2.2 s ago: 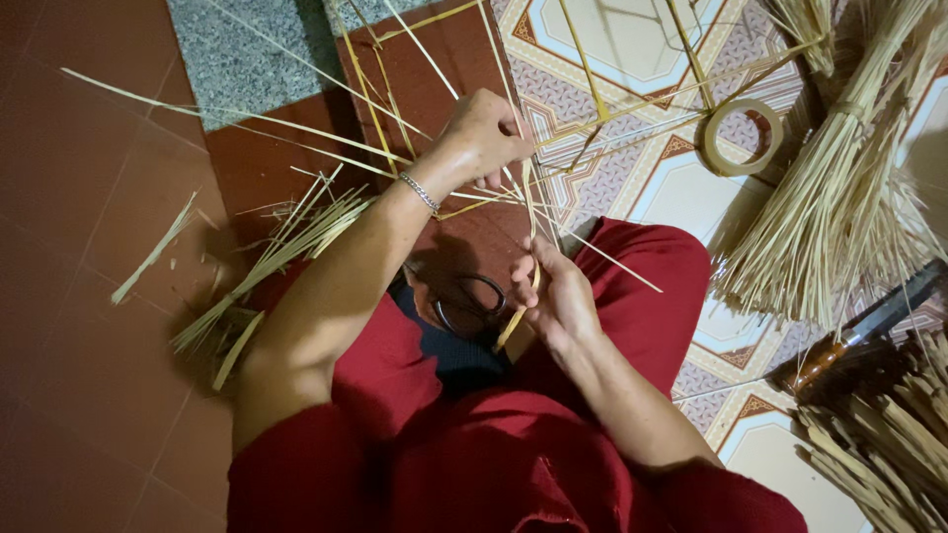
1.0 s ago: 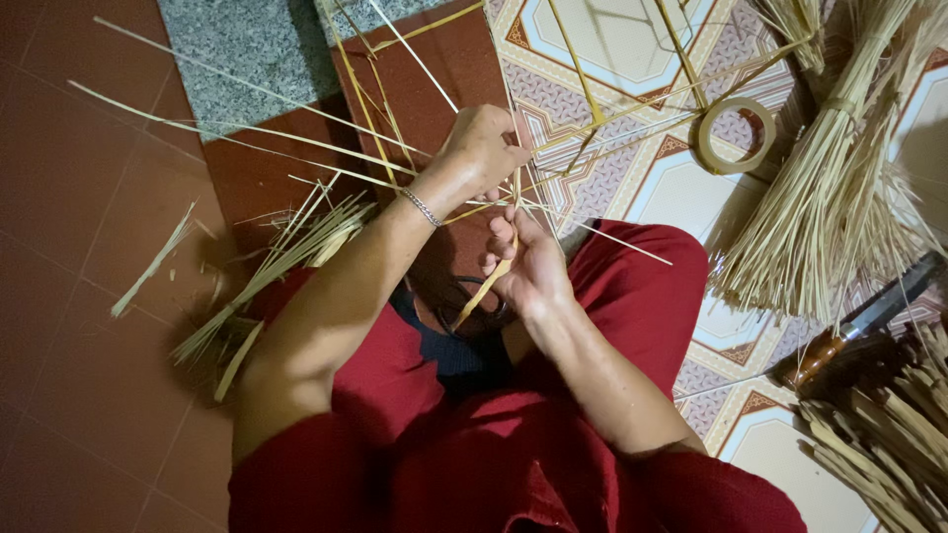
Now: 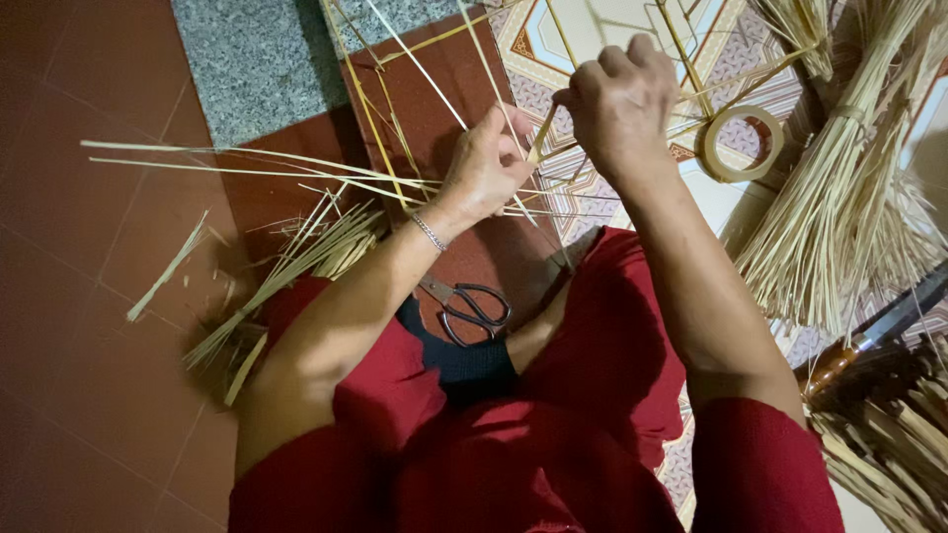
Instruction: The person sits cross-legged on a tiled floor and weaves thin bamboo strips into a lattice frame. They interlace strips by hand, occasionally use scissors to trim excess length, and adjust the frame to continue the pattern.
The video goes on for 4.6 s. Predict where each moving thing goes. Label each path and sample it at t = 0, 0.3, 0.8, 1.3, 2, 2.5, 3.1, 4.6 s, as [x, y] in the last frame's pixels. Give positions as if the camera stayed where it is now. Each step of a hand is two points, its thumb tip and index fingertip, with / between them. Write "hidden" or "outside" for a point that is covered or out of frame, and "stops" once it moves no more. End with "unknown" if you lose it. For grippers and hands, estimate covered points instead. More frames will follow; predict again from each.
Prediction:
yellow wire frame with bamboo spokes: [570, 81] [573, 80] [569, 83] [567, 80] [568, 80] [563, 74] [573, 76] [548, 86]
flat tan binding strip: [551, 116] [554, 109] [557, 86] [543, 186] [543, 133] [555, 102] [551, 153] [529, 173]
left hand: [534, 161]/[530, 139] [534, 164]/[538, 157] [524, 173]/[535, 167] [525, 163]/[530, 162] [529, 173]/[535, 145] [525, 170]/[535, 171] [521, 175]/[528, 133] [476, 221]/[478, 211]
right hand: [557, 96]/[580, 88] [555, 90]/[570, 70] [542, 188]/[555, 156] [543, 194]/[551, 194] [547, 106]/[570, 103] [560, 126]/[572, 126] [569, 154]/[574, 149] [524, 183]/[525, 187]

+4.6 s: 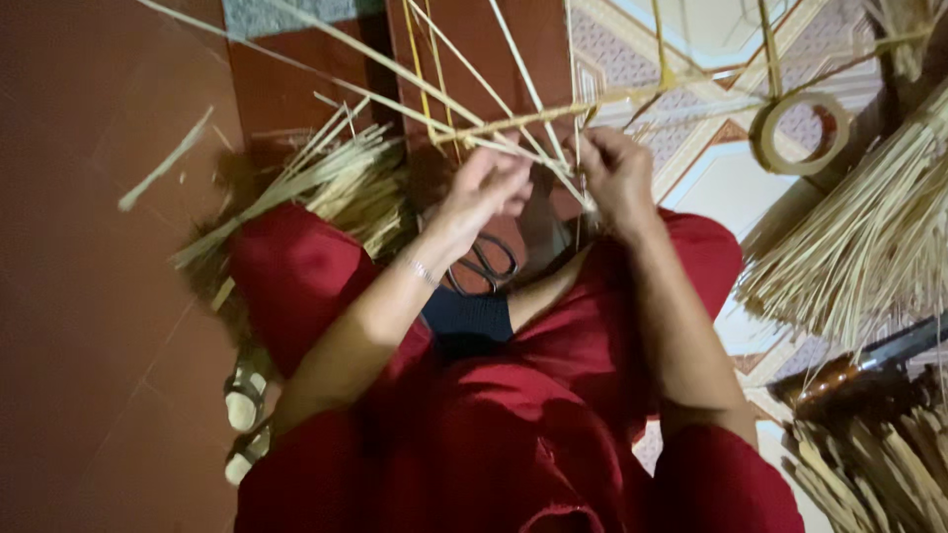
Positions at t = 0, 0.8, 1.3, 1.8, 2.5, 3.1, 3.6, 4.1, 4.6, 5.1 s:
yellow wire frame with bamboo spokes: [630, 37] [620, 79] [617, 82] [618, 77] [646, 25] [657, 15] [652, 17] [658, 19] [646, 40] [697, 17]
flat tan binding strip: [584, 133] [601, 143] [576, 135] [583, 132] [559, 142] [576, 140] [574, 144] [576, 137] hidden hidden
left hand: [521, 173]/[523, 163] [493, 164]/[489, 166] [491, 162]/[485, 166] [491, 161]/[486, 163] [491, 163]/[485, 164] [491, 177]/[490, 166] [486, 165]/[490, 165] [501, 158]/[487, 160] [557, 126]/[570, 120] [573, 123]/[577, 127]
right hand: [576, 143]/[575, 147] [576, 194]/[575, 163] [525, 159]/[531, 156] [528, 172]/[535, 170] [533, 164]/[541, 177] [531, 170]/[544, 179] [530, 180]/[539, 187] [532, 173]/[550, 183] [572, 203]/[606, 164] [828, 290]/[833, 291]

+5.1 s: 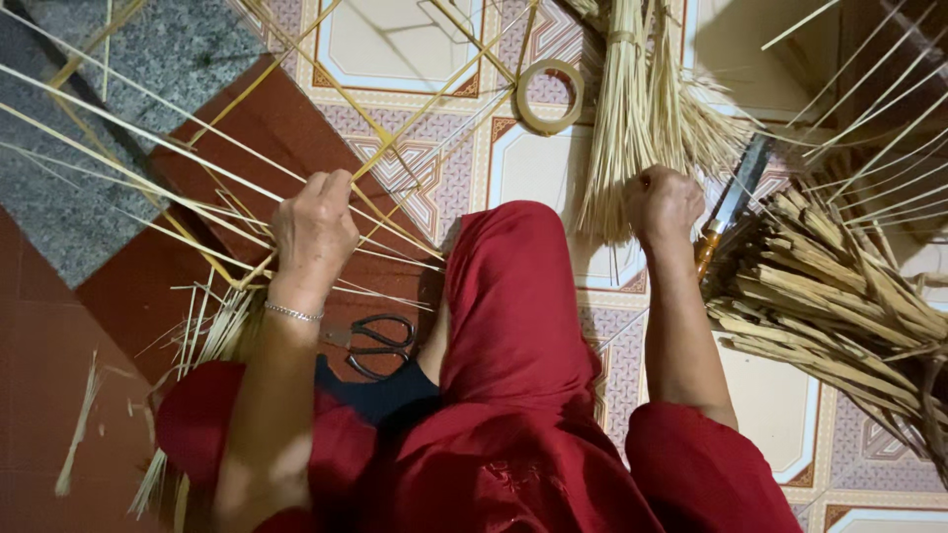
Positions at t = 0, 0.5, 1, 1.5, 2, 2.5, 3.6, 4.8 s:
yellow wire frame with bamboo spokes: [311, 89] [308, 81] [278, 103] [278, 103] [278, 103] [325, 92] [333, 86] [336, 89]
flat tan binding strip: hidden hidden hidden [395, 228] [374, 193] [394, 209] [373, 159] [361, 199]
thin pale bamboo strip: hidden [566, 288] [440, 301] [136, 234] [166, 131] [293, 120] [289, 114] [297, 120]
left hand: [340, 186]/[344, 188] [339, 180]/[343, 173] [454, 278]/[450, 289] [196, 281]/[205, 269] [173, 139]/[181, 126] [336, 164]/[338, 164] [341, 175]/[325, 162] [346, 167]/[340, 159]
right hand: [642, 179]/[644, 177] [567, 265]/[566, 267] [386, 413]/[387, 411] [415, 242]/[410, 229] [379, 195]/[382, 194] [387, 197]/[389, 200] [333, 106]/[327, 129] [362, 208]/[365, 204]

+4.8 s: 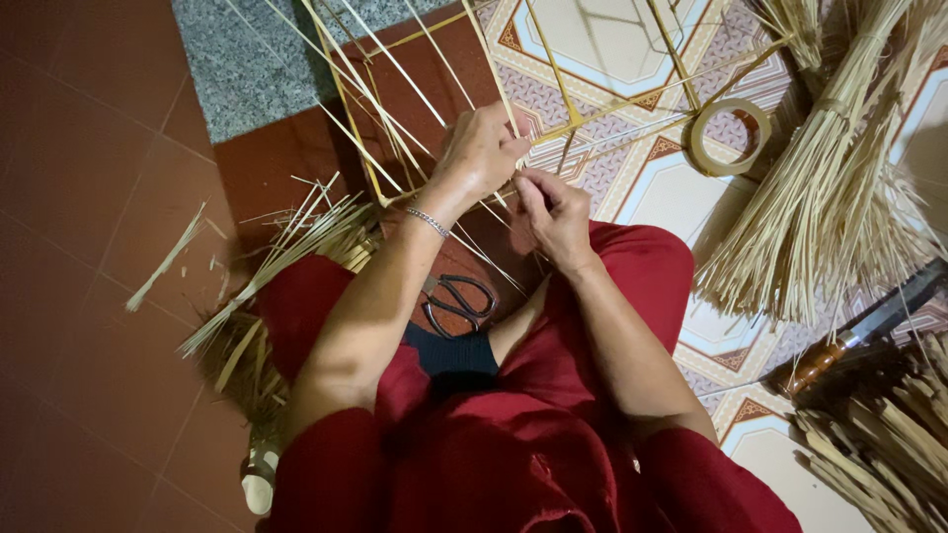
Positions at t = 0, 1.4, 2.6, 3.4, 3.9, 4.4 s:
yellow wire frame with bamboo spokes: [551, 67] [555, 64] [554, 58] [535, 56] stops
flat tan binding strip: [521, 175] [534, 220] [554, 220] [535, 102] [553, 143] [545, 131]
left hand: [525, 141]/[521, 132] [443, 234]/[465, 207] [513, 148]/[513, 151] [522, 150]/[519, 128] [516, 153]/[527, 142] [532, 145]/[520, 115]
right hand: [519, 184]/[521, 180] [530, 196]/[530, 192] [555, 205]/[549, 205] [543, 72]/[564, 73] [567, 118]/[573, 117] [568, 121]/[582, 121]

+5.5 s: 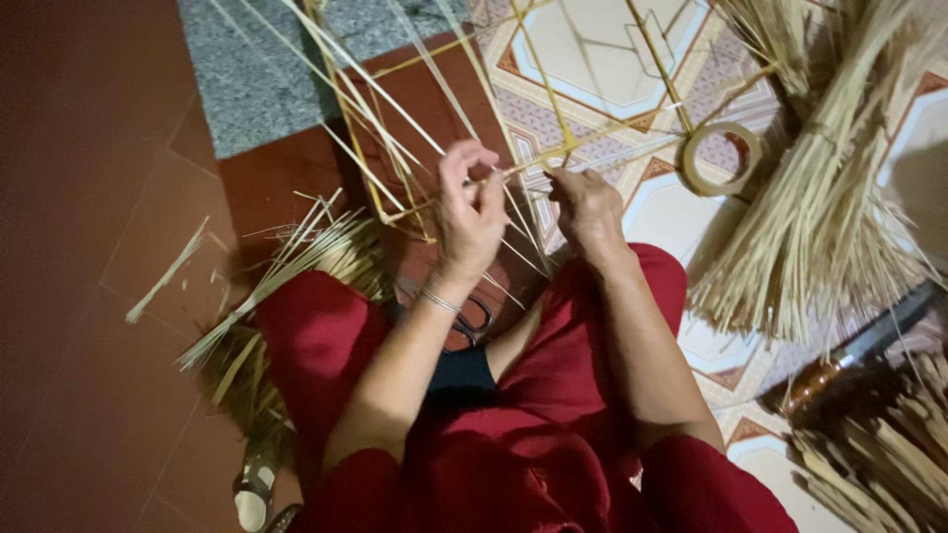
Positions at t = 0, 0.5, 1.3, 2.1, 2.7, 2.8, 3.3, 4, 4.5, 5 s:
yellow wire frame with bamboo spokes: [545, 86] [525, 67] [518, 81] [531, 77] [540, 76] [536, 77] [534, 90] [534, 90] [528, 96] [528, 96]
flat tan binding strip: [545, 170] [564, 188] [527, 211] hidden hidden hidden hidden [526, 187] [530, 196] [567, 237]
thin pale bamboo strip: hidden hidden hidden hidden [678, 285] [603, 320] [546, 241] [309, 99] [485, 88] [477, 86]
left hand: [495, 172]/[476, 140] [533, 162]/[540, 154] [499, 168]/[512, 162] [507, 170]/[505, 169] [507, 176]/[509, 170] [508, 174]/[510, 162] [547, 295]/[565, 295] [363, 111]/[353, 105] [498, 138]/[493, 129] [500, 143]/[493, 136]
right hand: [561, 192]/[551, 170] [568, 195]/[574, 187] [539, 225]/[538, 221] [760, 269]/[776, 268] [646, 317]/[642, 324] [585, 344]/[576, 345] [480, 381]/[479, 381] [527, 196]/[530, 179] [540, 205]/[539, 209] [562, 201]/[560, 213]

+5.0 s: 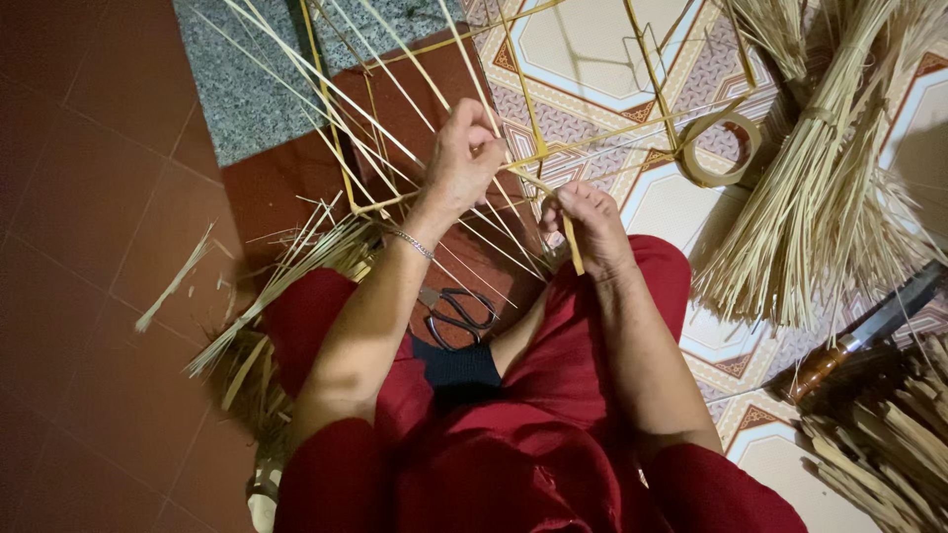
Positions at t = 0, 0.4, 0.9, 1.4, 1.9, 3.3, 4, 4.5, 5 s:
flat tan binding strip: [569, 230] [583, 202] [576, 196] [537, 85] [537, 93] [531, 180] [541, 145] [539, 120] [525, 171]
thin pale bamboo strip: [474, 81] [485, 89] [489, 96] [465, 98] [494, 96] [480, 87] [505, 86] [491, 92] [511, 99]
left hand: [498, 137]/[491, 131] [500, 136]/[498, 141] [505, 145]/[497, 141] [515, 163]/[518, 151] [517, 162]/[516, 162] [510, 154]/[510, 138] [525, 169]/[512, 157] [518, 166]/[521, 166] [510, 177]/[521, 173]
right hand: [563, 194]/[560, 205] [586, 174]/[573, 174] [578, 158]/[567, 165] [579, 141]/[547, 162] [514, 194]/[526, 192] [548, 187]/[546, 186] [561, 114]/[561, 113] [520, 95]/[534, 76] [529, 181]/[544, 169]

